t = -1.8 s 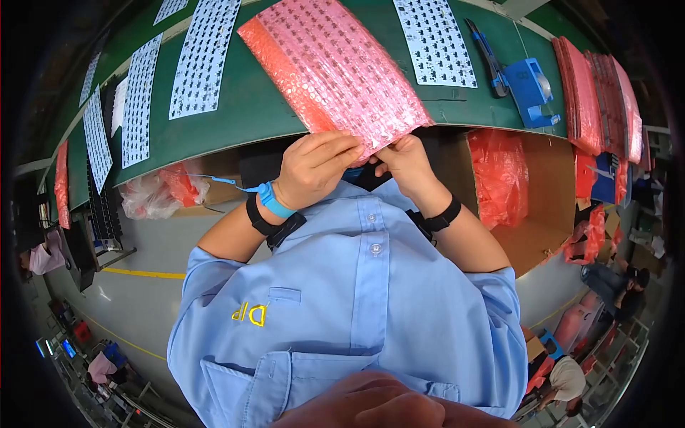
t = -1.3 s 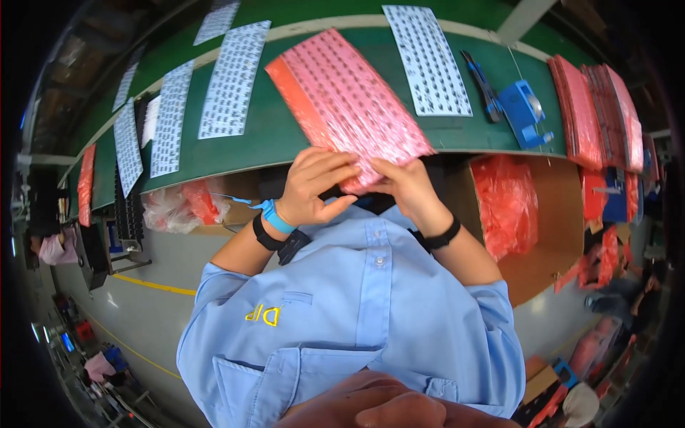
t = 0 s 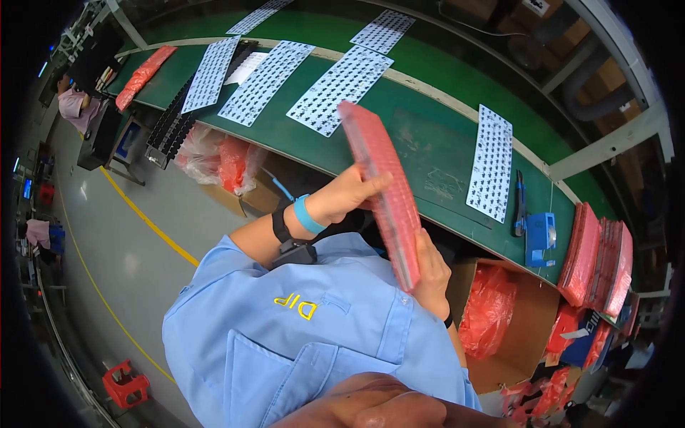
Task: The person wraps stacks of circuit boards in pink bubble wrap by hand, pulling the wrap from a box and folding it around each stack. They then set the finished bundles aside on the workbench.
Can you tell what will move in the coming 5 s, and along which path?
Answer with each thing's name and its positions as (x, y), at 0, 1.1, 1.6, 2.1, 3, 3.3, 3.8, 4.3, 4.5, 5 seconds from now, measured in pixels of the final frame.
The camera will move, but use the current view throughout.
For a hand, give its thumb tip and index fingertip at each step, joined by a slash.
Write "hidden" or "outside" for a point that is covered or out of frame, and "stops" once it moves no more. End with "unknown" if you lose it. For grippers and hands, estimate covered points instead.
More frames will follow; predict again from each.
pink bubble-wrapped bundle of boards: (382, 193) (586, 246) (591, 232) stops
pink bubble wrap sheet: hidden hidden hidden hidden hidden hidden hidden (495, 300) (475, 309) (462, 303)
white circuit board: (383, 31) (383, 31) (425, 36) (399, 9) (161, 111) (162, 115) (169, 120) stops
white circuit board: (257, 16) (257, 16) (257, 16) (257, 16) (257, 16) (257, 16) (322, 23) (328, 12) (372, 19) (404, 89)
left hand: (386, 169)/(391, 158) (394, 59)/(388, 52) (423, 70)/(390, 41) (388, 41)/(358, 19) (176, 134)/(150, 140) (186, 140)/(156, 147) (315, 47)/(291, 29) (311, 21)/(292, 10) (335, 39)/(318, 24) (367, 119)/(355, 94)
right hand: (410, 257)/(424, 231) (586, 275)/(587, 275) (570, 303)/(588, 304) (479, 247)/(482, 237) (430, 209)/(430, 206) (434, 207)/(433, 204) (446, 221)/(448, 216) (495, 319)/(495, 320) (476, 341)/(476, 346) (453, 316)/(461, 315)

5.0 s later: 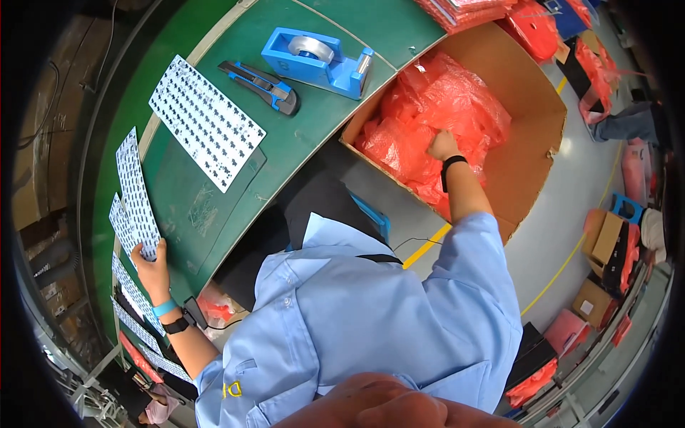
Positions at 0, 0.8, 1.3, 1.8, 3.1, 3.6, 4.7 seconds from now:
pink bubble wrap sheet: (423, 128) (219, 272) (239, 324) (265, 206) (347, 203) (242, 228) (218, 281)
left hand: (159, 243)/(141, 245) (161, 341)/(147, 319) (168, 414)/(159, 411) (243, 242)/(247, 216) (285, 299)/(279, 261) (210, 267)/(210, 243) (153, 348)/(150, 337)
right hand: (432, 146)/(436, 136) (325, 285)/(318, 269) (360, 159)/(353, 153) (258, 289)/(243, 289) (465, 159)/(465, 153) (361, 195)/(348, 183) (353, 169)/(348, 158)

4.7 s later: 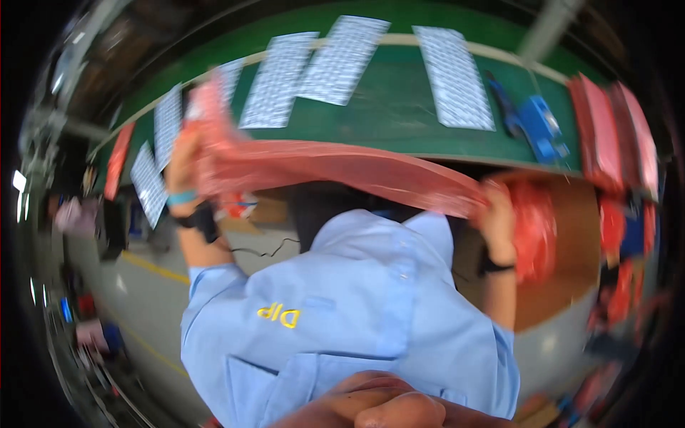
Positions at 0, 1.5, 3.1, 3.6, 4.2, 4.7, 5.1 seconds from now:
pink bubble wrap sheet: (332, 166) (437, 194) (397, 207) (442, 130) (354, 84) stops
white circuit board: (455, 78) (455, 78) (455, 78) (455, 78) (455, 78) (452, 73) (448, 66)
left hand: (193, 138)/(204, 128) (424, 207)/(425, 209) (312, 173)/(321, 173) (311, 161)/(372, 123) (293, 1)/(328, 1) (325, 24)/(339, 18) (328, 26)/(343, 17)
right hand: (483, 202)/(486, 193) (470, 211)/(470, 198) (483, 218)/(468, 216) (425, 171)/(398, 141) (389, 191)/(382, 185) (449, 108)/(482, 85) (441, 76)/(466, 47)

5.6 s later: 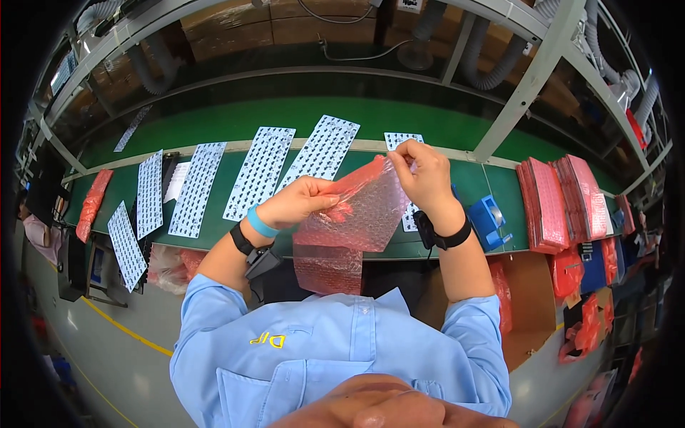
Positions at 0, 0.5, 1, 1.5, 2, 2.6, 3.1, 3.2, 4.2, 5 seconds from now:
pink bubble wrap sheet: (351, 219) (344, 232) (347, 229) (346, 230) (320, 207) (308, 248) (312, 277) (308, 280) (386, 256) (377, 222)
white circuit board: (405, 160) (405, 160) (405, 160) (405, 160) (410, 176) (324, 193) (323, 203) (311, 214) (460, 155) (366, 187)
left hand: (340, 200)/(355, 191) (357, 186)/(363, 186) (353, 191)/(358, 199) (343, 192)/(351, 198) (286, 138)/(308, 146) (310, 103)/(335, 113) (332, 132)/(352, 125) (330, 134)/(350, 127) (360, 267)/(364, 265) (360, 221)/(355, 195)
right hand: (389, 158)/(398, 157) (375, 175)/(376, 169) (378, 178)/(377, 173) (396, 180)/(409, 173) (418, 200)/(442, 191) (371, 232)/(366, 214) (373, 240)/(372, 223) (381, 245)/(387, 222) (531, 71)/(517, 65) (383, 218)/(379, 204)

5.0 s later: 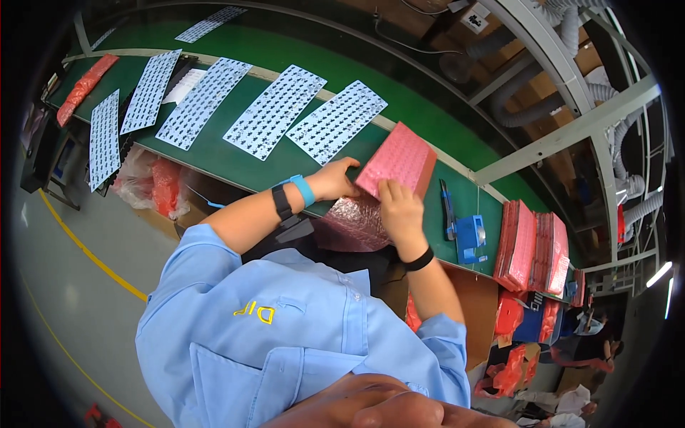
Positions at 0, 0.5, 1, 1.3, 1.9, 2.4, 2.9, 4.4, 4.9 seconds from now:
pink bubble wrap sheet: (375, 198) (371, 192) (372, 189) (372, 193) (369, 197) (359, 226) (353, 228) (386, 190) (386, 192)
white circuit board: (396, 160) (388, 160) (387, 165) (383, 175) (383, 175) hidden hidden hidden hidden
white circuit board: (337, 122) (337, 122) (348, 109) (357, 114) (418, 142) (373, 161) (373, 163) (384, 149) (406, 154)
left hand: (358, 191)/(360, 165) (341, 204)/(346, 167) (334, 165)/(325, 115) (336, 155)/(326, 110) (351, 198)/(346, 164) (345, 199)/(345, 182) (348, 201)/(350, 183) (340, 242)/(335, 241) (349, 212)/(347, 199)
right hand: (384, 196)/(387, 182) (356, 212)/(371, 187) (354, 220)/(369, 189) (388, 178)/(392, 172) (433, 171)/(428, 151) (400, 199)/(390, 172) (407, 137)/(415, 131) (432, 162)/(436, 156) (435, 159)/(443, 154)

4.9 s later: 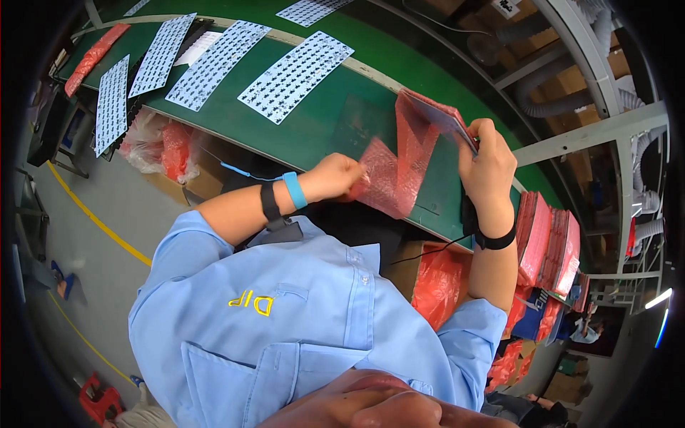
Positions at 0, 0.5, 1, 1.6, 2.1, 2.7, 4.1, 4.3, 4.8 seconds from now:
pink bubble wrap sheet: (407, 166) (393, 162) (389, 150) (372, 184) (365, 177) (384, 149) (366, 199) (368, 206) (369, 208)
white circuit board: hidden (410, 133) (392, 146) (405, 136) (394, 137) (387, 140) hidden hidden hidden
white circuit board: (314, 10) (314, 10) (314, 10) (314, 10) (314, 10) (314, 10) (398, 143) (388, 146) (382, 142)
left hand: (366, 184)/(365, 170) (358, 172)/(371, 156) (315, 222)/(313, 210) (327, 199)/(329, 209) (345, 175)/(347, 152) (333, 162)/(326, 158) (351, 193)/(349, 131) (342, 189)/(341, 147) (345, 186)/(342, 149)
right hand: (462, 136)/(472, 131) (413, 175)/(413, 161) (368, 201)/(371, 184) (400, 183)/(408, 168) (382, 183)/(389, 168) (350, 189)/(363, 173) (437, 108)/(436, 103) (423, 114)/(429, 110) (417, 116)/(422, 110)

